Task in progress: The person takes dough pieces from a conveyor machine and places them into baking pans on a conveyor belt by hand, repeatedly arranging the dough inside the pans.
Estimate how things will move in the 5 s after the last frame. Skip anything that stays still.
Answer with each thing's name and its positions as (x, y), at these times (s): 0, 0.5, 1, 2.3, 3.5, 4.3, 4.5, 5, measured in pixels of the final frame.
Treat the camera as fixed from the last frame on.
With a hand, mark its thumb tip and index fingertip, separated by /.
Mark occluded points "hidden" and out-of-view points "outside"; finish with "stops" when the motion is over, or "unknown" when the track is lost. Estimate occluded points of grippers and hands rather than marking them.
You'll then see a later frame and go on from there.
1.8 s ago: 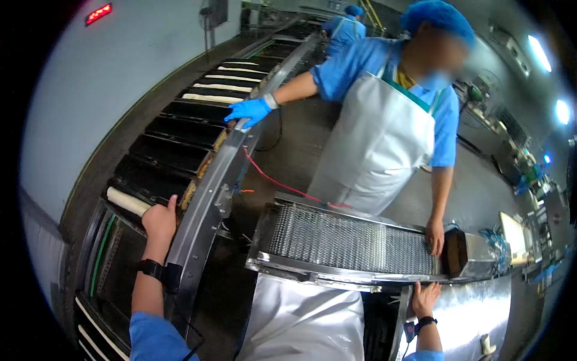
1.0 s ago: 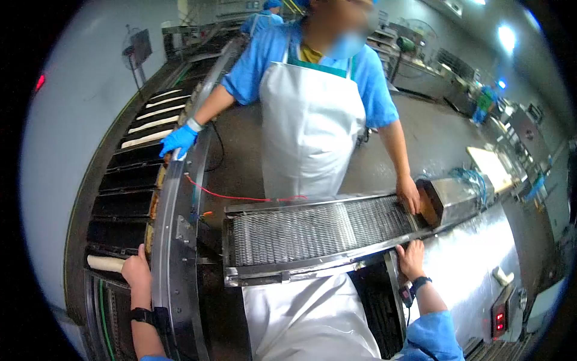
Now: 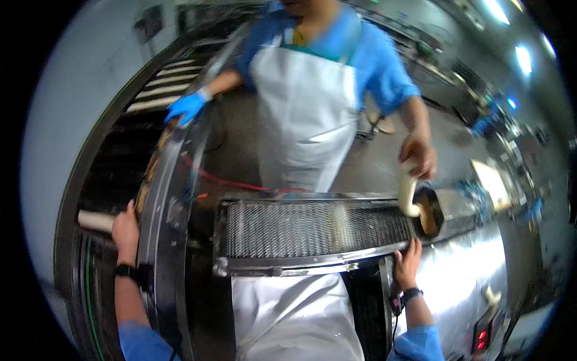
long dough roll: hidden hidden hidden (414, 214) (105, 232) stops
left hand: (131, 204)/(129, 220) (129, 201)/(127, 225) (129, 197)/(128, 220) (129, 211)/(129, 236) (119, 265)/(125, 283) (123, 249)/(124, 269) (121, 246)/(125, 267) (128, 246)/(129, 261)
right hand: (396, 253)/(413, 239) (397, 250)/(414, 237) (403, 234)/(418, 226) (408, 224)/(405, 207) (250, 334)/(208, 246) (397, 284)/(418, 272) (389, 273)/(412, 260) (386, 271)/(406, 254)

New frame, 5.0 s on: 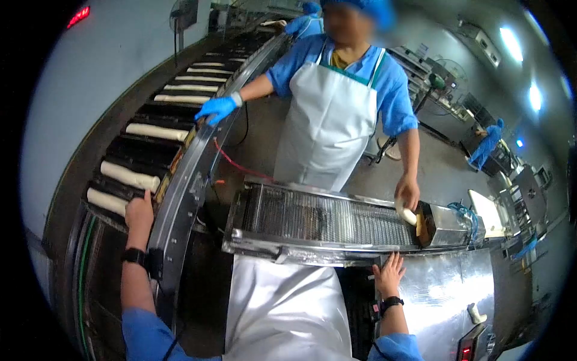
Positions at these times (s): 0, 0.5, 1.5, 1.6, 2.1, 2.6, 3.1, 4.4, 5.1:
long dough roll: (130, 176) (130, 176) (96, 232) (94, 237) (87, 266) (85, 301) (79, 301) hidden hidden
long dough roll: hidden hidden hidden hidden (411, 231) (363, 227) hidden hidden hidden
left hand: (149, 191)/(142, 208) (144, 202)/(139, 224) (119, 240)/(111, 238) (117, 248)/(109, 243) (113, 287)/(99, 272) (111, 298)/(93, 286) (88, 284)/(86, 283) (172, 187)/(177, 170) (197, 196)/(195, 177)
right hand: (374, 266)/(394, 253) (372, 270)/(390, 254) (404, 235)/(411, 223) (406, 231)/(411, 221) (406, 232)/(409, 229) (397, 255)/(399, 216) (260, 306)/(208, 274) (384, 278)/(404, 273) (389, 237)/(401, 226)

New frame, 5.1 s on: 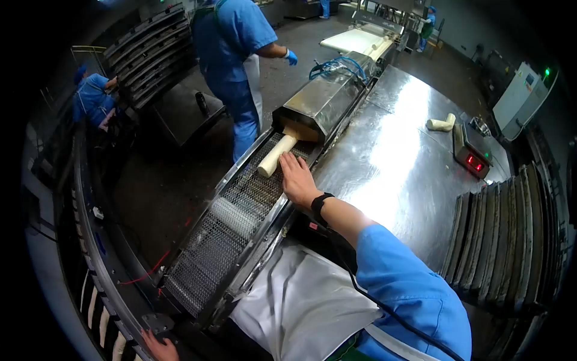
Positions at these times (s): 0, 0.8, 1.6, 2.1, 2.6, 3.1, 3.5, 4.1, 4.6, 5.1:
long dough roll: (276, 155) (267, 176) (429, 180) (346, 174) (172, 272) outside outside outside outside outside
long dough roll: hidden hidden hidden (281, 154) (281, 154) (281, 154) (256, 177) (245, 200) (82, 323) outside
left hand: (163, 339)/(147, 331) (162, 343)/(148, 333) (179, 350)/(161, 344) (155, 358)/outside (149, 355)/outside (154, 359)/outside (147, 354)/outside (133, 338)/(141, 348) (135, 341)/(145, 353) (138, 346)/(148, 360)
right hand: (286, 177)/(283, 156) (254, 205)/(247, 197) (418, 173)/(433, 168) (357, 190)/(358, 175) (170, 303)/(180, 307) (180, 325)/(164, 318) (244, 210)/(234, 200) (235, 238)/(227, 229) (79, 323)/(53, 275) (258, 203)/(243, 186)

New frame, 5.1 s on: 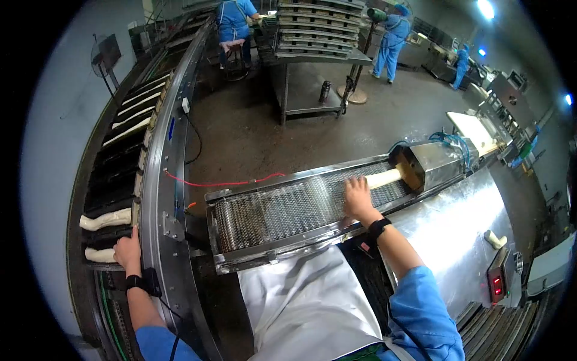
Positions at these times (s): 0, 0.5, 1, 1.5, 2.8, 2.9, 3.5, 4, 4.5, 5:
long dough roll: (106, 255) (105, 265) (98, 269) (98, 265) (105, 292) (103, 302) outside stops
long dough roll: (106, 219) (106, 219) (106, 219) (106, 219) (106, 219) (106, 219) (99, 316) (111, 330) hidden hidden
long dough roll: (379, 180) (378, 183) (151, 158) (93, 228) (93, 228) (93, 228) (93, 228) (93, 228) (111, 332) (127, 354)
long dough roll: hidden hidden hidden (393, 177) (383, 186) (383, 189) (73, 266) (94, 318) stops
long dough roll: hidden hidden hidden hidden hidden hidden hidden hidden (395, 171) (372, 169)
left hand: (134, 228)/(129, 246) (134, 235)/(130, 254) (136, 233)/(133, 251) (135, 233)/(133, 253) (134, 261)/(133, 276) (135, 269)/(135, 282) (109, 281)/(103, 285) (120, 306)/(129, 308) (124, 314)/(112, 313) (146, 348)/(132, 346)
right hand: (346, 202)/(344, 181) (359, 198)/(358, 190) (227, 78)/(218, 56) (341, 198)/(348, 176) (370, 198)/(370, 189) (367, 201)/(368, 191) (128, 190)/(128, 111) (326, 208)/(322, 191) (384, 180)/(381, 165) (367, 173)/(366, 163)

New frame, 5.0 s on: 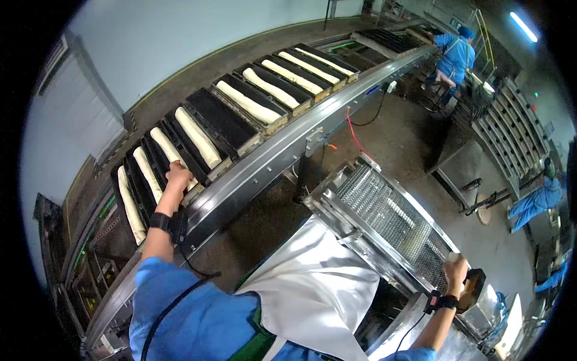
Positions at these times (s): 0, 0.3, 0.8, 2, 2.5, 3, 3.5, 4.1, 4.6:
long dough roll: (172, 156) (157, 171) (157, 171) hidden hidden hidden hidden hidden hidden
long dough roll: (197, 137) (181, 146) (157, 157) hidden hidden hidden hidden hidden hidden
long dough roll: (454, 262) (418, 205) (177, 149) hidden hidden hidden hidden hidden hidden
long dough roll: hidden hidden hidden (501, 279) (501, 279) (501, 279) (473, 266) (439, 330) (421, 329)
left hand: (187, 173)/(177, 161) (191, 171)/(185, 149) (187, 180)/(176, 158) (297, 141)/(309, 116) (292, 118)/(281, 102) (295, 118)/(281, 103) (296, 118)/(283, 103) (292, 114)/(276, 101) (295, 117)/(278, 121)
right hand: (450, 261)/(456, 254) (465, 214)/(464, 181) (382, 250)/(383, 198) (422, 309)/(436, 316) (433, 283)/(448, 287) (431, 275)/(448, 262) (422, 245)/(425, 241) outside (407, 328)/(408, 329)

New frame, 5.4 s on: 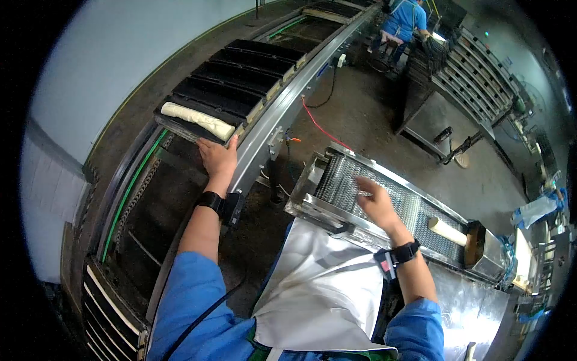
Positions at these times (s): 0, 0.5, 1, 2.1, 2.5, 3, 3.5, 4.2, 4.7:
long dough roll: (448, 232) (443, 231) (382, 90) (215, 100) stops
long dough roll: hidden hidden hidden (456, 237) (452, 234) (444, 241) (448, 256) (443, 287) (434, 279)
left hand: (235, 136)/(198, 138) (236, 136)/(199, 139) (236, 136)/(200, 137) (244, 145)/(224, 142) (227, 135)/(202, 144) (225, 132)/(203, 143) (228, 134)/(203, 142) (229, 136)/(204, 144) (221, 155)/(191, 161)
right hand: (360, 201)/(359, 179) (427, 226)/(430, 219) (460, 89)/(439, 67) (445, 237)/(460, 240) (434, 235)/(441, 224) (420, 240)/(423, 236) (437, 275)/(449, 269) (434, 308)/(436, 308) (440, 267)/(432, 261)

